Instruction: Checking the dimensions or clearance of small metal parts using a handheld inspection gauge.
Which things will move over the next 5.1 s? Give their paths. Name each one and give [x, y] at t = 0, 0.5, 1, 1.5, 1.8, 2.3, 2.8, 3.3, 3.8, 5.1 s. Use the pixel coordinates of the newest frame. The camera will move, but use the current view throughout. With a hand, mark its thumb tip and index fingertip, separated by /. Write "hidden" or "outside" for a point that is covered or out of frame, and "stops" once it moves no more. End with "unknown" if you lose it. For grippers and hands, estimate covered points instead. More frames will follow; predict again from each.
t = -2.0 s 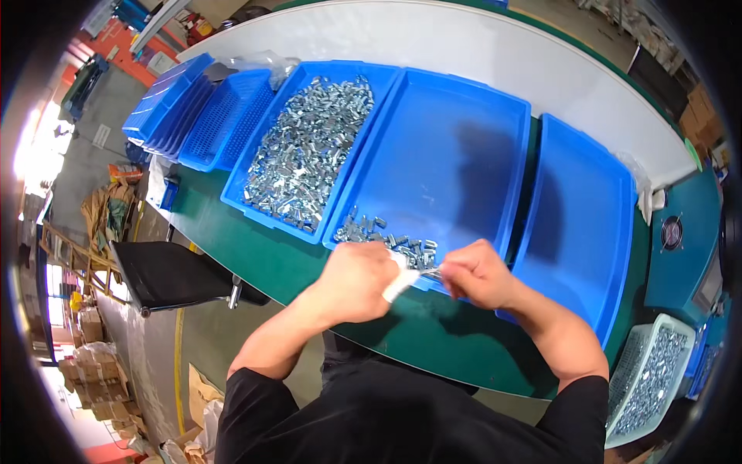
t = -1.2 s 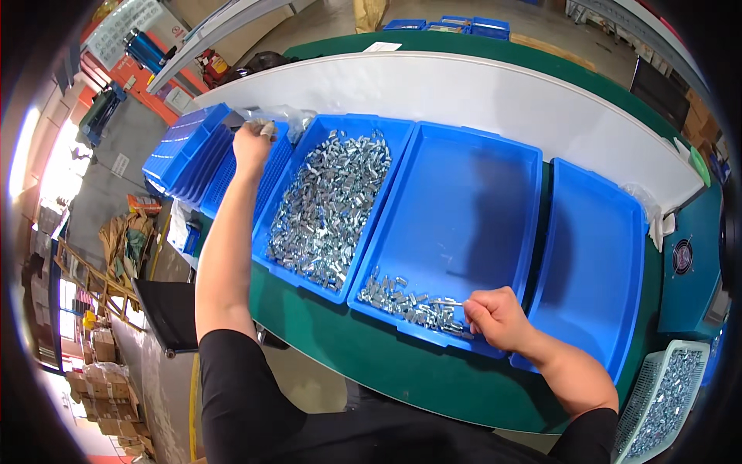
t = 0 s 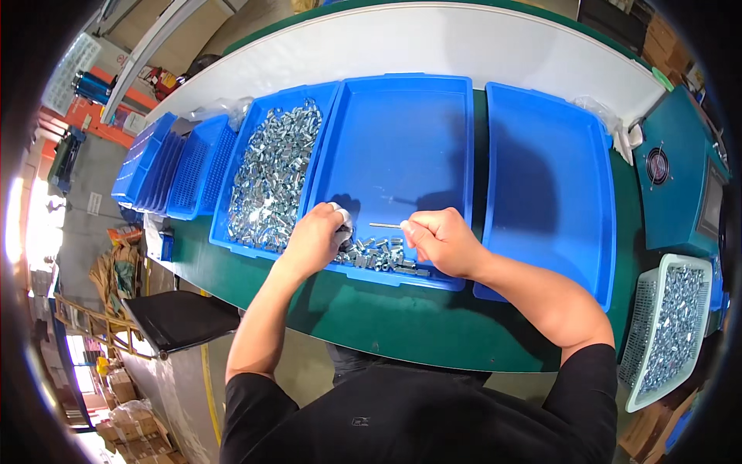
thin steel pin gauge: [387, 225] [384, 242] [387, 250] [390, 253] [392, 253] [385, 236] [381, 240] [387, 246] [394, 251] [389, 219]
small silver metal sleeves: hidden [362, 246] [376, 254] [379, 258] [380, 257] hidden hidden hidden hidden hidden
small silver metal sleeves: hidden hidden hidden hidden hidden hidden [346, 242] [366, 247] [381, 251] hidden
left hand: [338, 231]/[345, 219] [365, 251]/[364, 244] [389, 253]/[387, 248] [395, 256]/[388, 253] [392, 255]/[386, 248] [323, 239]/[337, 223] [339, 234]/[344, 228] [372, 249]/[370, 240] [388, 254]/[386, 246] [382, 233]/[396, 224]
right hand: [405, 223]/[417, 246] [399, 239]/[417, 250] [397, 244]/[415, 261] [398, 244]/[419, 265] [399, 244]/[419, 267] [401, 232]/[415, 253] [402, 242]/[408, 258] [403, 248]/[412, 257] [407, 250]/[417, 256] [409, 218]/[416, 243]

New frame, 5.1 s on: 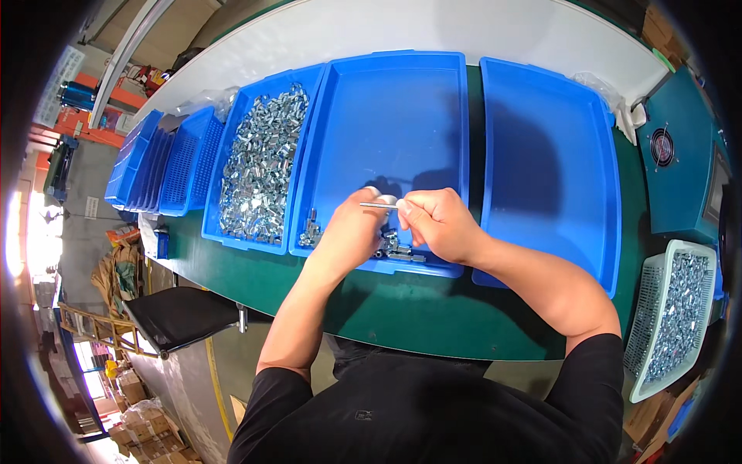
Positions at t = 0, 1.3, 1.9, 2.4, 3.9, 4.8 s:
thin steel pin gauge: [380, 205] [387, 234] [377, 223] [376, 222] [379, 219] [382, 219]
left hand: [375, 219]/[389, 209] [384, 241]/[380, 229] [312, 226]/[306, 206] [349, 245]/[322, 222] [378, 248]/[354, 218] [351, 226]/[337, 205]
right hand: [401, 203]/[411, 229] [395, 233]/[413, 253] [399, 219]/[412, 236] stops

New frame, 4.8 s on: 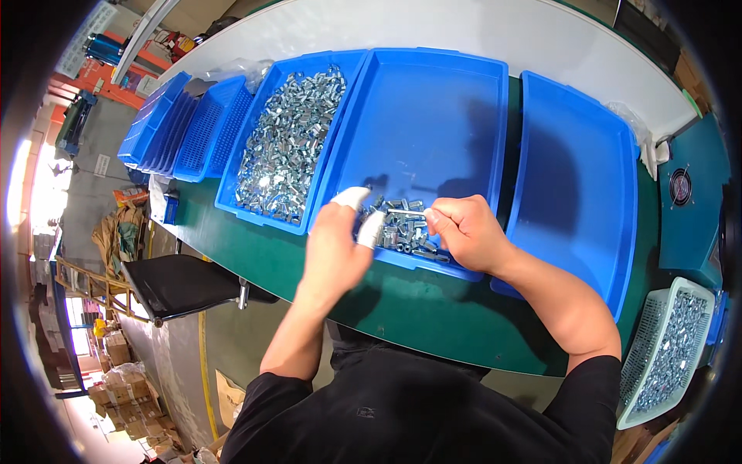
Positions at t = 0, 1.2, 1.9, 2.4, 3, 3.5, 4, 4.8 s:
thin steel pin gauge: [408, 212] [402, 210] [408, 196] [415, 184] [406, 198] [417, 212] [423, 218] [410, 202]
left hand: [375, 215]/[364, 192] [336, 204]/[338, 180] [373, 207]/[377, 192] [405, 217]/[409, 200] [385, 206]/[387, 194] [392, 203]/[394, 194] [410, 213]/[410, 203] [302, 179]/[295, 170]
right hand: [429, 213]/[436, 232] [425, 211]/[433, 228] [431, 197]/[437, 218] [438, 188]/[443, 212] [428, 199]/[436, 221] [435, 209]/[443, 223] [430, 213]/[442, 224] [431, 197]/[440, 226]

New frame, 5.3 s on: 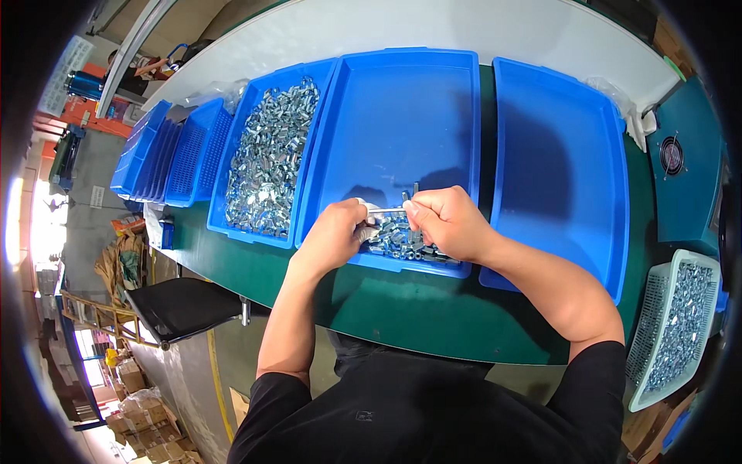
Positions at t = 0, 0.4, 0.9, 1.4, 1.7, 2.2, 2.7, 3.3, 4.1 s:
thin steel pin gauge: [387, 210] [388, 211] [393, 216] [392, 226] [387, 232] [387, 214] [387, 206] [383, 200] [391, 215]
small silver metal sleeves: hidden [362, 214] [377, 216] [384, 229] [376, 232] hidden hidden hidden hidden
left hand: [366, 230]/[374, 212] [363, 215]/[364, 200] [375, 221]/[372, 211] [396, 233]/[391, 224] [372, 225]/[371, 219] [292, 201]/[294, 178] [240, 180]/[240, 171] [375, 221]/[381, 203] [375, 221]/[371, 210]
right hand: [407, 205]/[418, 229] [407, 205]/[418, 227] [407, 214]/[421, 227] [404, 223]/[420, 244] [402, 227]/[413, 243] [408, 212]/[419, 230] [408, 208]/[415, 224] [408, 201]/[410, 217] [407, 212]/[417, 224]

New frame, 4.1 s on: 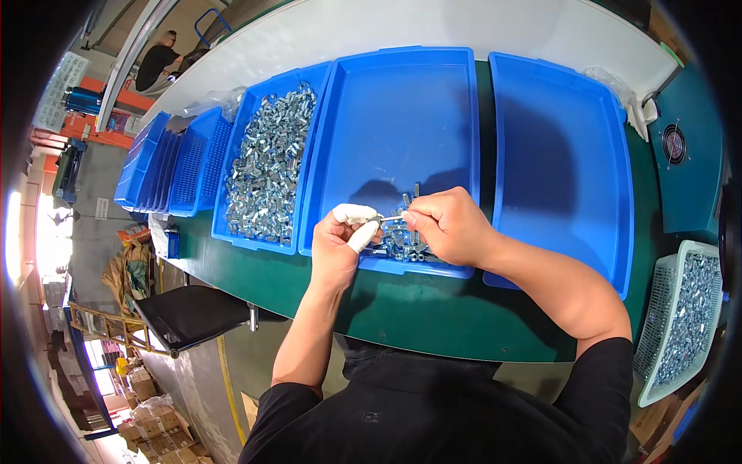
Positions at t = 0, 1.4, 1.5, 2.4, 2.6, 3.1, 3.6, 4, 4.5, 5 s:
thin steel pin gauge: [393, 218] [396, 187] [395, 186] [402, 224] [398, 231] [391, 199] [390, 199] [385, 219] [395, 219] [393, 225]
small silver metal sleeves: hidden hidden hidden hidden hidden hidden hidden [362, 216] [376, 221] [388, 225]
left hand: [377, 224]/[373, 213] [398, 211]/[397, 200] [397, 210]/[393, 203] [390, 224]/[387, 221] [395, 235]/[388, 226] [281, 197]/[274, 191] [369, 218]/[381, 199] [355, 212]/[357, 203] [377, 220]/[374, 213] [392, 231]/[386, 220]
right hand: [409, 214]/[419, 225] [416, 182]/[422, 214] [416, 183]/[422, 214] [409, 222]/[426, 234] [406, 221]/[424, 246] [414, 196]/[424, 225] [411, 197]/[421, 224] [407, 216]/[421, 232] [410, 218]/[425, 228] [406, 217]/[422, 243]

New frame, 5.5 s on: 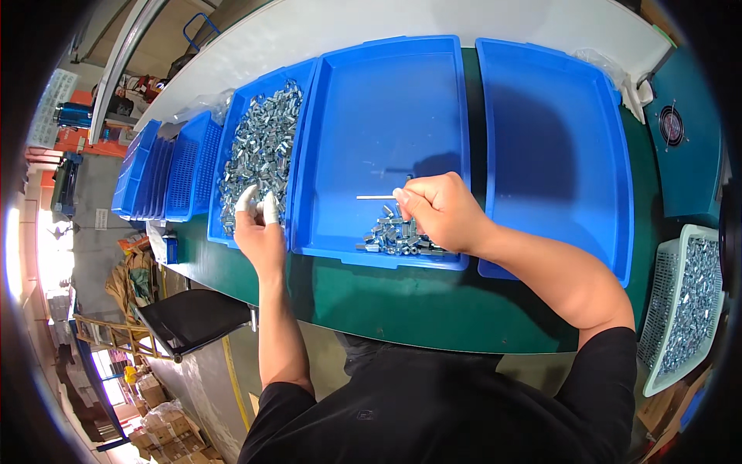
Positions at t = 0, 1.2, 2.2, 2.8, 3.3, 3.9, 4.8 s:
thin steel pin gauge: [377, 197] [385, 208] [379, 201] [377, 202] [375, 208] [385, 226] [374, 210]
small silver metal sleeves: hidden hidden hidden hidden [352, 212] [381, 229] hidden
left hand: [273, 195]/[265, 188] [361, 206]/[361, 198] [303, 199]/[301, 197] [371, 227]/[379, 218] [356, 210]/[356, 202] [385, 226]/[377, 220] [307, 198]/[298, 181]
right hand: [399, 194]/[411, 218] [402, 203]/[415, 217] [400, 196]/[415, 220] [397, 197]/[408, 219] [396, 203]/[411, 221] [394, 218]/[413, 240] [394, 202]/[411, 227]

